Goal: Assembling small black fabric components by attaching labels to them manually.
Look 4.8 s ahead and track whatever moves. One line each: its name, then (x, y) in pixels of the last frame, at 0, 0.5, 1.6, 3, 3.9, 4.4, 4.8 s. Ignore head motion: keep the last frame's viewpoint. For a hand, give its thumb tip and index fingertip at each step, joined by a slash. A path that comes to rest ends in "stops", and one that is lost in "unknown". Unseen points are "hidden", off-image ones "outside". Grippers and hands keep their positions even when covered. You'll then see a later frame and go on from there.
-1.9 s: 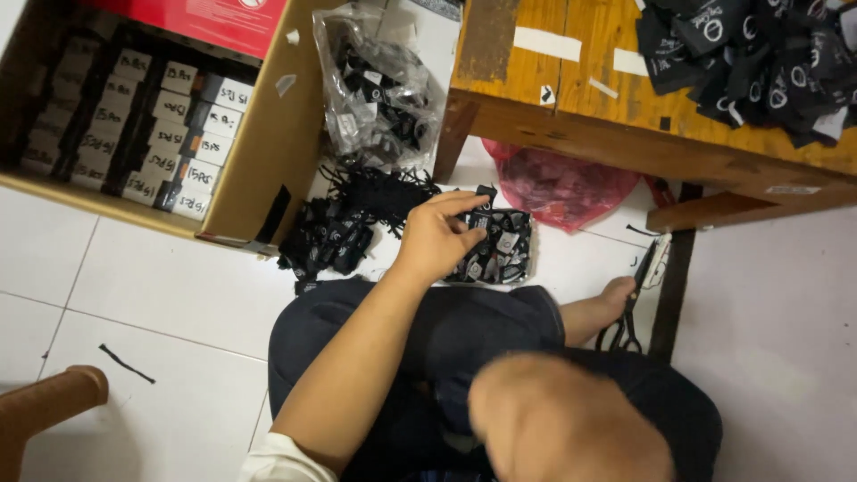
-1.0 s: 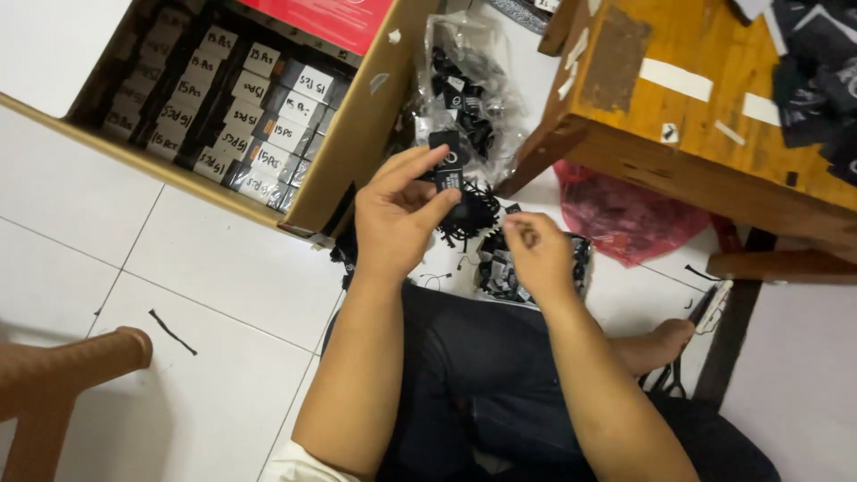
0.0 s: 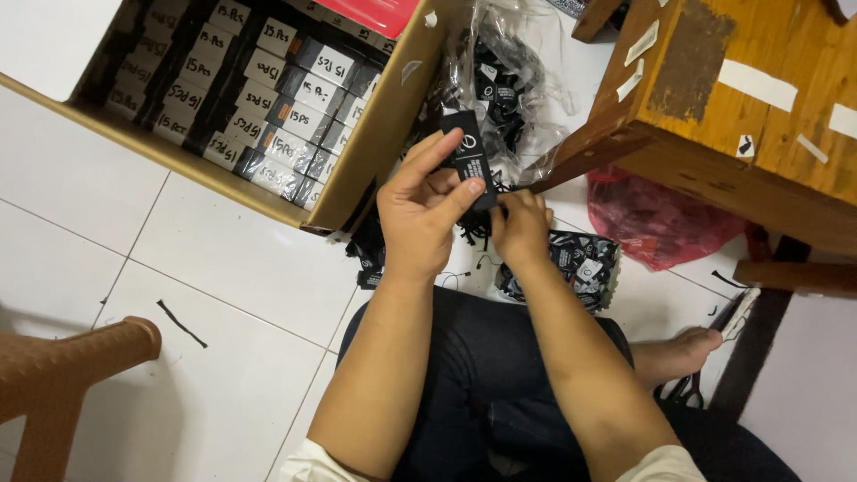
stack of black fabric labels: (469, 159) (488, 170) (664, 295) (653, 299) (637, 278) (642, 296) (653, 297)
short black tie string: hidden (521, 224) (680, 297) (654, 294) (629, 298) (651, 296) (650, 298)
left hand: (480, 184)/(451, 136) (493, 193)/(469, 144) (662, 320)/(664, 270) (649, 321)/(658, 276) (637, 293)/(637, 255) (649, 321)/(664, 281) (648, 322)/(670, 286)
right hand: (494, 210)/(496, 207) (525, 232)/(532, 224) (700, 306)/(708, 309) (667, 301)/(667, 289) (633, 310)/(627, 302) (645, 302)/(641, 298) (653, 309)/(648, 315)

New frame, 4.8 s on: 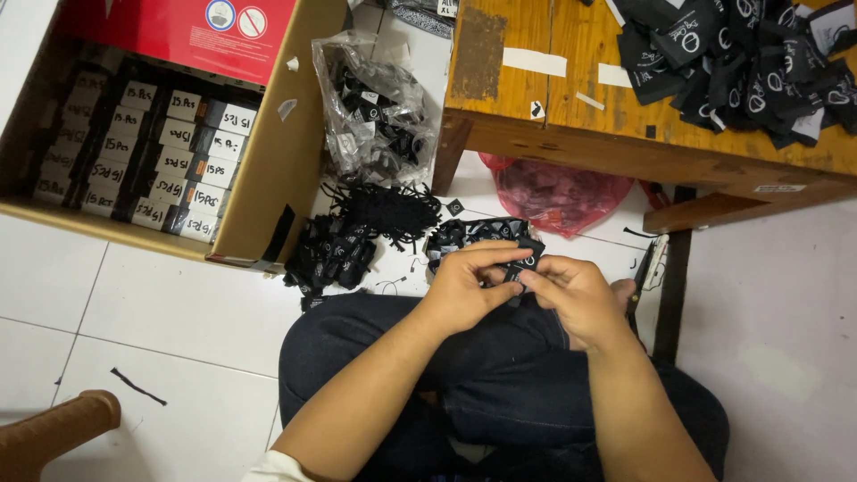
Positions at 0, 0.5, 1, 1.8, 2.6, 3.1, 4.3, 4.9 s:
left hand: (520, 289)/(527, 252) (502, 271)/(510, 254) (505, 266)/(506, 246) (512, 262)/(510, 250) (517, 274)/(519, 261) (516, 281)/(525, 258) (512, 275)/(521, 266) (517, 281)/(528, 262)
right hand: (526, 276)/(523, 283) (532, 264)/(535, 279) (527, 266)/(528, 281) (522, 259)/(524, 269) (524, 268)/(523, 277) stops

